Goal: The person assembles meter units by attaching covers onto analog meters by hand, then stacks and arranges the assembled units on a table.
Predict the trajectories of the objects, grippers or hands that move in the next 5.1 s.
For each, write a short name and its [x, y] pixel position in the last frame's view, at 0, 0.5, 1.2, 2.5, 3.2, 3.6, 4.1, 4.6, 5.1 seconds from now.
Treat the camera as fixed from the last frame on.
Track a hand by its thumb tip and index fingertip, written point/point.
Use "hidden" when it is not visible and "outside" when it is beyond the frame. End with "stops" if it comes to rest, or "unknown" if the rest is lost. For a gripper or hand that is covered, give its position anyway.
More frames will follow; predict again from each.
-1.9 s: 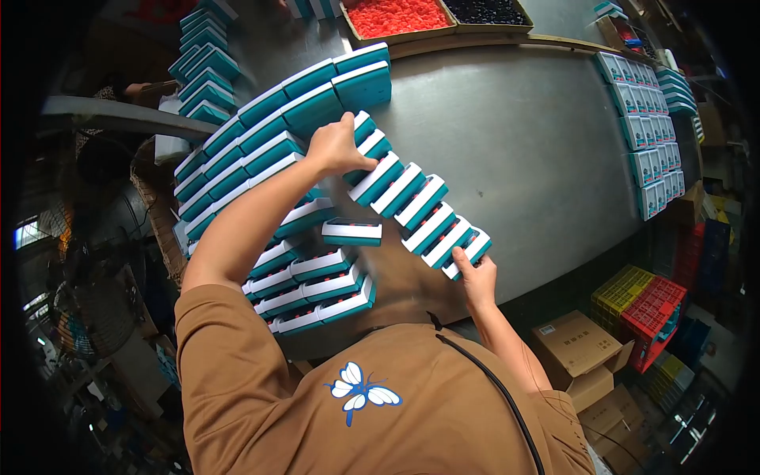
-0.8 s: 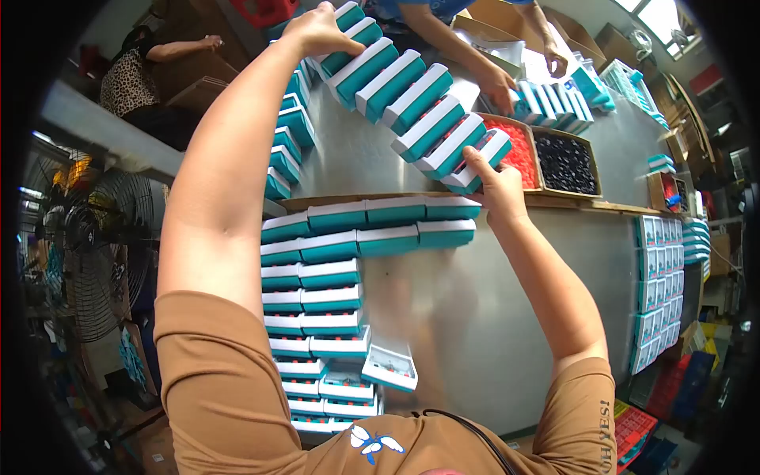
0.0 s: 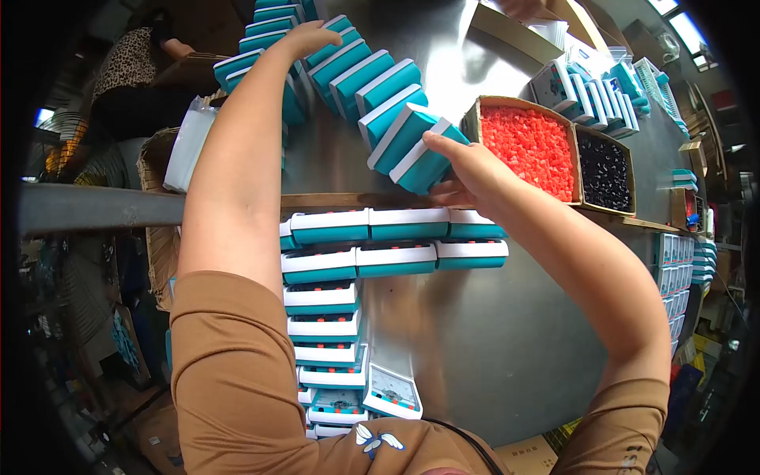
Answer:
row of teal and white meters: [327, 354] [327, 354] [327, 354] [347, 383] [417, 395] [417, 429] [507, 146] [400, 93] [399, 107]
left hand: [338, 43]/[321, 22] [442, 244]/[428, 197] [392, 328]/[399, 296] [317, 371]/[320, 341] [390, 397]/[371, 362] [384, 440]/[361, 405] [468, 45]/outside [369, 54]/[368, 16] [391, 57]/[387, 31]
right hand: [427, 135]/[438, 155] [464, 279]/[469, 211] [407, 360]/[417, 328] [361, 469]/[356, 447] [447, 443]/[448, 432] [450, 472]/[454, 461] [544, 282]/[528, 264] [446, 148]/[439, 156] [519, 210]/[504, 199]

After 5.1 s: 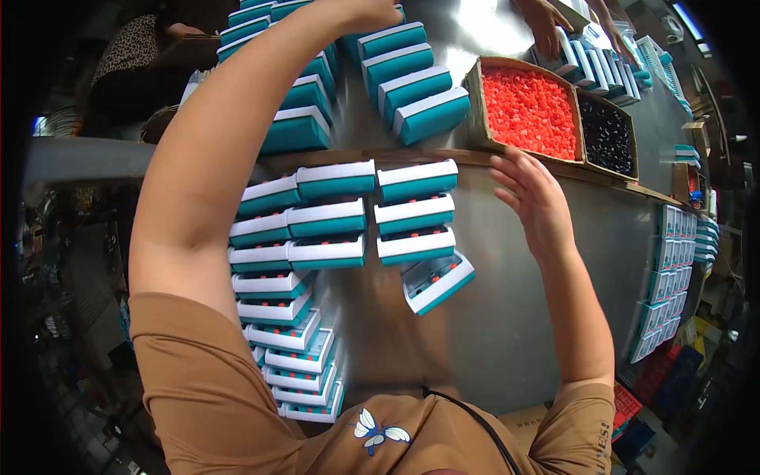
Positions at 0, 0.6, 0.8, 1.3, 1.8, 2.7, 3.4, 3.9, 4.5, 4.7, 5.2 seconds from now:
row of teal and white meters: [417, 235] [432, 291] [400, 342] [349, 281] [412, 281] [391, 52] [335, 131] [335, 131] hidden hidden hidden
row of teal and white meters: [289, 335] [289, 335] [289, 335] [289, 335] [289, 335] hidden [298, 349] [329, 344] [424, 350] [445, 317] [414, 34]
left hand: [391, 17]/outside [419, 297]/[426, 246] [387, 349]/[386, 308] [321, 235]/[334, 176] [394, 218]/[388, 145] [368, 11]/outside [265, 322]/[261, 297] [304, 330]/[293, 295] [394, 334]/[378, 286] [404, 278]/[386, 204] outside
right hand: [523, 158]/[508, 151] [443, 316]/[434, 306] [414, 366]/[410, 352] [370, 345]/[366, 338] [434, 348]/[438, 329] [402, 93]/[401, 109] [331, 423]/[321, 414] [351, 411]/[346, 397] [441, 396]/[443, 387] [459, 374]/[456, 360] [433, 100]/[432, 107]

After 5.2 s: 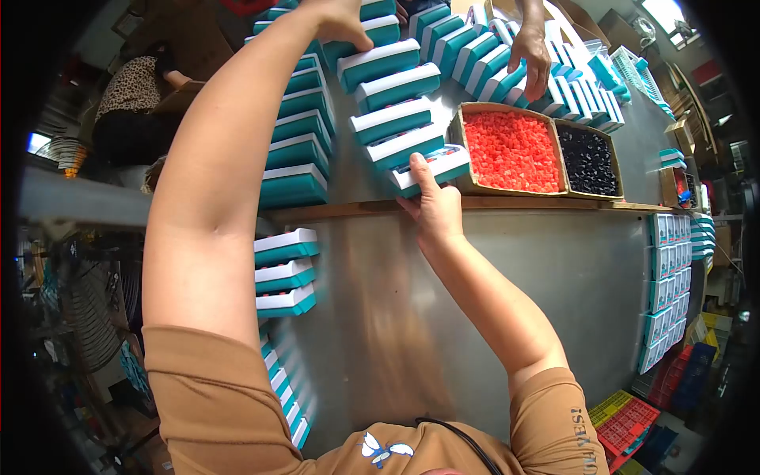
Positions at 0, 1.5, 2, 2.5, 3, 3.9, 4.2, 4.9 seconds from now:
row of teal and white meters: [395, 93] [272, 235] hidden hidden hidden hidden hidden hidden
row of teal and white meters: [283, 389] [256, 383] [315, 392] [378, 398] [439, 161] [412, 121] stops
row of teal and white meters: [219, 285] [219, 285] [219, 285] [219, 285] [219, 285] hidden hidden [212, 301]
left hand: [360, 45]/[350, 0] [218, 367]/[219, 336] [274, 389]/[251, 362] [342, 400]/[317, 365] [398, 80]/[394, 9] [389, 61]/[374, 25] [275, 229]/[274, 186] [212, 285]/[206, 276]
right hand: [416, 155]/[417, 160] [273, 447]/[275, 433] [356, 444]/[359, 434] [411, 450]/[419, 439] [455, 274]/[458, 259] [433, 215]/[424, 210] [352, 340]/[347, 332] [206, 318]/[226, 313]

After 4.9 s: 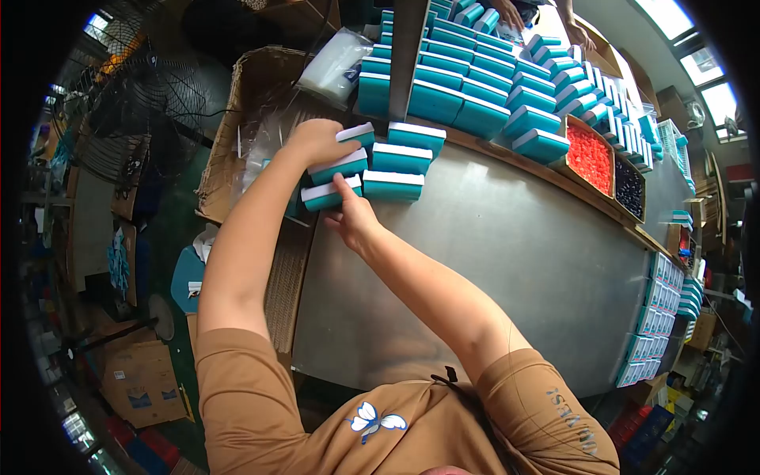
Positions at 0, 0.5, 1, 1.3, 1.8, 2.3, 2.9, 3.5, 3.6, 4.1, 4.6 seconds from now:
row of teal and white meters: [336, 166] [382, 252] [396, 194] [396, 197] [467, 254] [494, 259] [497, 55] [494, 63] [501, 65] [513, 62] [513, 62]
left hand: [355, 147]/[338, 142] [375, 245]/[373, 218] [404, 161]/[420, 131] [407, 171]/[413, 142] [465, 237]/[444, 198] [488, 250]/[470, 197] [483, 64]/[449, 35] [469, 67]/[431, 32] [473, 76]/[436, 38] [496, 349]/[519, 321] [492, 365]/[509, 344]
right hand: [334, 175]/[333, 188] [390, 274]/[379, 275] [397, 244]/[383, 252] [404, 248]/[390, 252] [504, 289]/[493, 297] [519, 304]/[530, 292] [543, 109]/[576, 88] [618, 218]/[643, 205] [648, 264]/[665, 265] [587, 418]/[595, 410] [483, 450]/[487, 443]

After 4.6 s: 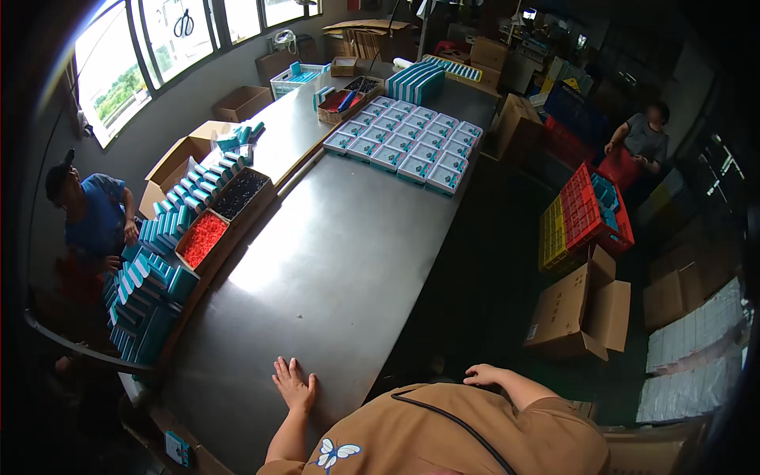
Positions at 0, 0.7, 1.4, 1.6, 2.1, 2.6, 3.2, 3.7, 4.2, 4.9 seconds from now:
left hand: [312, 377]/[292, 361] [349, 340]/[320, 359] [360, 187]/[345, 191] [421, 123]/[418, 119] [464, 139]/[466, 146] [500, 132]/[496, 135] [506, 113]/[502, 115] [532, 27]/[533, 35] [536, 30]/[532, 33] [432, 137]/[418, 145]
right hand: [464, 381]/[467, 370] [522, 348]/[522, 348] [540, 265]/[538, 269] [533, 254]/[531, 258] [548, 192]/[548, 198] [506, 149]/[504, 150] [505, 137]/[505, 142] [506, 131]/[506, 135] [508, 131]/[508, 135] [477, 123]/[473, 122]

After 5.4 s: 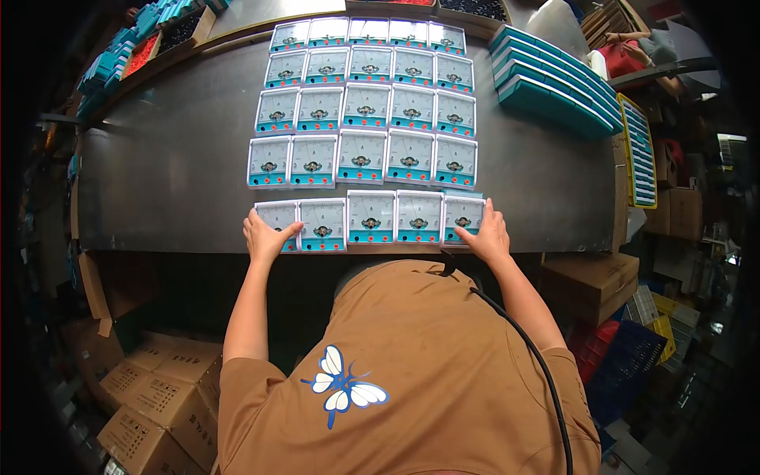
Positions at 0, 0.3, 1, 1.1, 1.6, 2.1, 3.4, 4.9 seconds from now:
row of five analog meters: [370, 218] [370, 218] [371, 218] [372, 218] [370, 222] [376, 221] [379, 218] [561, 168]
left hand: [299, 227]/[254, 209] [299, 232]/[251, 203] [384, 245]/[399, 188] [386, 247]/[401, 191] [303, 216]/[255, 198] [313, 225]/[258, 208] [311, 230]/[264, 216] [531, 168]/[496, 153]
right hand: [458, 233]/[490, 202] [458, 244]/[464, 191] [454, 248]/[447, 192] [455, 249]/[444, 195] [466, 228]/[506, 206] [443, 223]/[488, 202] [447, 229]/[494, 212] [596, 177]/[611, 172]

